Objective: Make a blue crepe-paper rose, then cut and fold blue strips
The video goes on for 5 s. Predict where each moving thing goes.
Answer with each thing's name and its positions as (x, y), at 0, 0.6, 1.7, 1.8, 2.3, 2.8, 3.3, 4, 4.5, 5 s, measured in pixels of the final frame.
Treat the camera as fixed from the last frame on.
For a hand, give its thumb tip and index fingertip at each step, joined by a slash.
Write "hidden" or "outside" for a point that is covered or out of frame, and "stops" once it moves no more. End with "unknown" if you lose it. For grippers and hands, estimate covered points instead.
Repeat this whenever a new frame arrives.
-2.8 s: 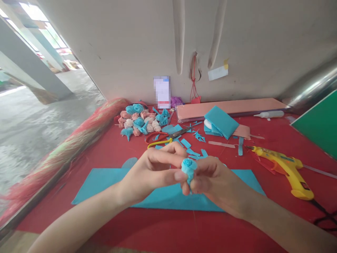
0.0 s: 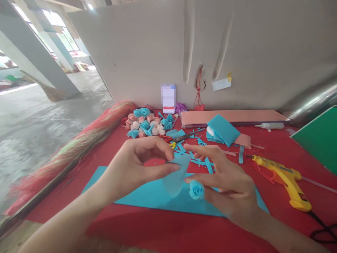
blue crepe-paper rose on wire stem: (196, 190) (221, 158) (214, 158) (215, 152) (207, 159) (208, 174) (206, 172) (202, 170) (196, 155) (201, 149)
blue crepe-paper petal: (176, 174) (212, 147) (200, 152) (201, 151) (206, 149) (206, 163) (203, 162) (202, 161) (201, 157) (204, 157)
left hand: (181, 168)/(172, 167) (198, 153)/(206, 159) (194, 156)/(207, 168) (195, 155)/(204, 167) (200, 162)/(213, 172) (203, 169)/(208, 180) (204, 171)/(210, 184) (206, 172)/(203, 187) (198, 159)/(198, 174) (196, 152)/(204, 168)
right hand: (194, 181)/(184, 185) (209, 162)/(207, 158) (206, 164)/(204, 159) (206, 161)/(208, 155) (198, 161)/(196, 161) (202, 168)/(199, 166) (200, 168)/(198, 168) (197, 166)/(198, 171) (192, 163)/(198, 179) (198, 160)/(196, 161)

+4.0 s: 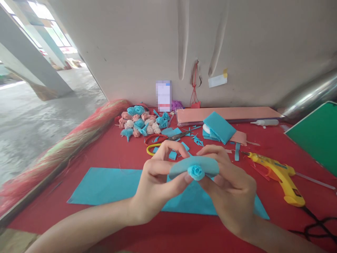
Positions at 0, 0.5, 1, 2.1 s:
blue crepe-paper rose on wire stem: (196, 171) (190, 156) (195, 149) (188, 154)
blue crepe-paper petal: (193, 164) (191, 159) (193, 160) (187, 181)
left hand: (199, 175)/(197, 191) (191, 160)/(192, 177) (189, 153)/(198, 170) (181, 160)/(175, 161)
right hand: (191, 167)/(192, 173) (185, 164)/(192, 181) (191, 161)/(190, 162) (188, 168)/(181, 162)

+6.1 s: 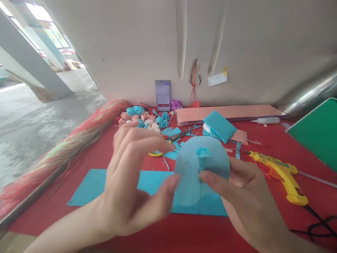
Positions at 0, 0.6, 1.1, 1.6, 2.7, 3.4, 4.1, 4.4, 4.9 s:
blue crepe-paper rose on wire stem: (203, 155) (198, 161) (195, 167) (191, 167) (190, 166) (178, 172) (172, 180) (174, 180) (178, 170)
blue crepe-paper petal: (201, 169) (189, 176) (190, 181) (192, 183) (196, 174) (191, 173) (183, 182) (186, 180) (185, 170)
left hand: (171, 156)/(178, 144) (200, 175)/(198, 177) (200, 178)/(200, 179) (199, 175)/(197, 188) (193, 177)/(199, 183) (178, 180)/(184, 179) (176, 183)/(183, 187) (178, 184)/(184, 187) (182, 175)/(184, 173)
right hand: (195, 173)/(196, 179) (189, 172)/(189, 179) (187, 179)/(185, 187) (184, 176)/(184, 186) (183, 180)/(181, 187) (188, 178)/(181, 190) (196, 180)/(191, 197) (192, 182)/(197, 204) (195, 172)/(191, 182)

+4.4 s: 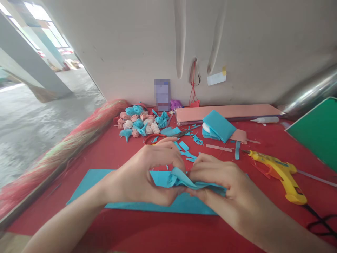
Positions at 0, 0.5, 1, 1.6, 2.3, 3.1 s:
blue crepe-paper rose on wire stem: (173, 180) (176, 169) (185, 155) (193, 172) (191, 171) (190, 160)
blue crepe-paper petal: (185, 180) (184, 169) (194, 159) (193, 172) (196, 170) (197, 166)
left hand: (176, 184)/(182, 187) (181, 175)/(182, 173) (182, 155)/(187, 162) (180, 159)/(179, 183) (188, 175)/(186, 193) (180, 168)/(176, 175)
right hand: (191, 182)/(195, 204) (194, 172)/(190, 182) (191, 162)/(190, 177) (191, 166)/(175, 176) (194, 168)/(181, 178) (193, 170)/(192, 188)

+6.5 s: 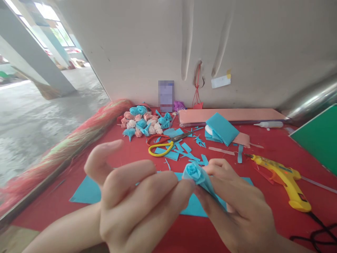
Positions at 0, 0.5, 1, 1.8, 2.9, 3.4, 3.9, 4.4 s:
blue crepe-paper rose on wire stem: (193, 172) (194, 172) (194, 189) (208, 202) (189, 166) (190, 165) (191, 162) (189, 162)
blue crepe-paper petal: (201, 179) (202, 181) (198, 197) (206, 197) (194, 171) hidden hidden hidden
right hand: (197, 183)/(199, 205) (188, 190)/(184, 210) (192, 192)/(191, 213) (197, 195)/(181, 201) (191, 177)/(188, 197) (194, 176)/(184, 183) (192, 173)/(190, 201) (188, 174)/(187, 203)

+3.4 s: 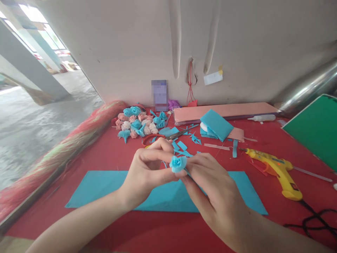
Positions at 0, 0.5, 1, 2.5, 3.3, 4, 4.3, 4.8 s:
blue crepe-paper rose on wire stem: (177, 164) (178, 160) (175, 161) (177, 150) (178, 152) (179, 153) (184, 151) (178, 165)
left hand: (190, 174)/(185, 171) (185, 176)/(190, 174) (184, 175)/(185, 176) (181, 160)/(182, 168) (180, 165)/(183, 178) (188, 164)/(179, 168) (173, 157)/(169, 159) (175, 171)/(173, 173)
right hand: (182, 174)/(173, 181) (179, 172)/(177, 199) (175, 172)/(174, 201) (175, 163)/(163, 173) (174, 168)/(163, 200) (179, 166)/(169, 179) (179, 167)/(169, 196) (177, 181)/(178, 202)

